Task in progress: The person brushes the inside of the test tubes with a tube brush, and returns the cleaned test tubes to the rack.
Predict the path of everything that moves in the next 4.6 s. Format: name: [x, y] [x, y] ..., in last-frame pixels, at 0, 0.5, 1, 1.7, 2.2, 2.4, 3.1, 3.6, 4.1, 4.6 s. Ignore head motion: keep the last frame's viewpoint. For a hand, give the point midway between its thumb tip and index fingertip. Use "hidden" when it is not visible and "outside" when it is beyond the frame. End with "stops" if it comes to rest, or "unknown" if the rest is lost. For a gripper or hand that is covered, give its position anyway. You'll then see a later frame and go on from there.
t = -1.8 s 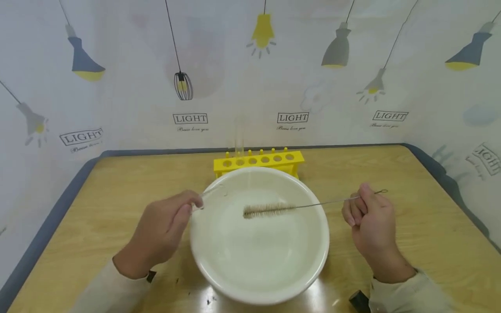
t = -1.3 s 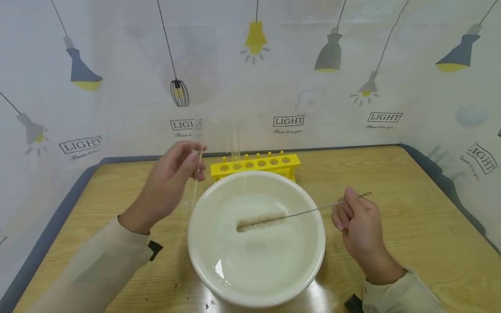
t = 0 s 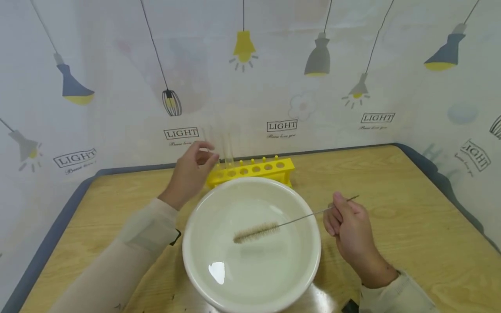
wire test tube brush: [297, 220] [296, 220] [295, 220] [292, 225] [291, 227] [296, 222] [302, 209] [307, 206] [310, 208] [299, 214]
clear glass test tube: [229, 153] [229, 153] [228, 153] [217, 129] [190, 189] [181, 215] [187, 238] stops
left hand: [220, 153] [226, 156] [233, 153] [217, 109] [205, 176] [207, 203] [220, 222] [222, 224] stops
right hand: [337, 205] [337, 206] [336, 206] [329, 208] [327, 210] [335, 206] [348, 197] [352, 197] [356, 197] [346, 202]

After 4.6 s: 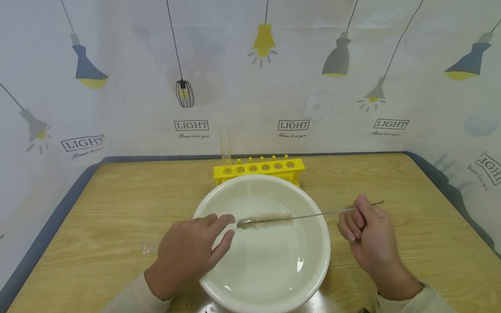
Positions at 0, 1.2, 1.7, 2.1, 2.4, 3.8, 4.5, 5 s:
wire test tube brush: [311, 216] [297, 221] [294, 224] [291, 226] [287, 228] [272, 239] [263, 244] [264, 240]
clear glass test tube: [199, 236] [198, 234] [197, 235] [198, 235] [197, 237] [206, 236] [208, 237] [211, 238]
left hand: [233, 222] [232, 222] [232, 222] [232, 223] [234, 223] [246, 230] stops
right hand: [361, 206] [340, 217] [335, 221] [331, 225] [322, 227] [309, 240] [301, 248] [305, 241]

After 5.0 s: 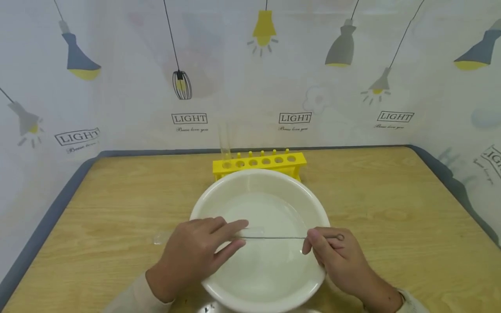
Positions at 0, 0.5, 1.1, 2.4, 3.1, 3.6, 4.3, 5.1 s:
wire test tube brush: [265, 237] [268, 237] [271, 237] [278, 235] [279, 232] [281, 231] [280, 231] [277, 233]
left hand: [246, 229] [245, 231] [244, 232] [245, 232] [241, 228] [237, 229] stops
right hand: [306, 239] [309, 236] [311, 234] [318, 231] stops

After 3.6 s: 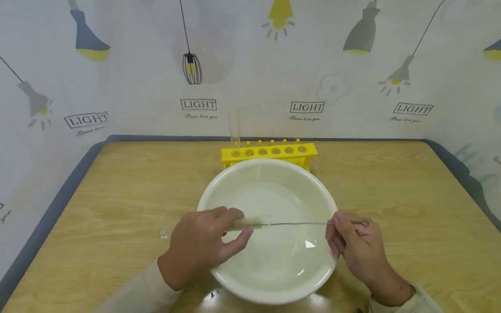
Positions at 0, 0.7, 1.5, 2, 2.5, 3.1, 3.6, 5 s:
wire test tube brush: [290, 223] [289, 224] [287, 225] [286, 225] [286, 225] [294, 223] [300, 220] [308, 215]
right hand: [330, 224] [329, 224] [329, 226] [328, 228] [328, 227] [335, 222] [341, 217] [355, 209]

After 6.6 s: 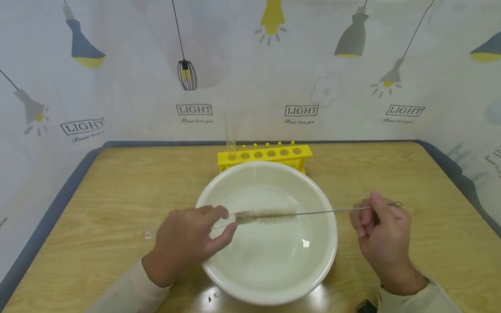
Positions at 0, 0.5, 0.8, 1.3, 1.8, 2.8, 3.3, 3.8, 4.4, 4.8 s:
wire test tube brush: [318, 212] [322, 211] [324, 210] [323, 210] [320, 209] [307, 212] stops
right hand: [367, 206] [373, 204] [375, 203] [373, 204] [366, 204] [349, 206] [344, 209] stops

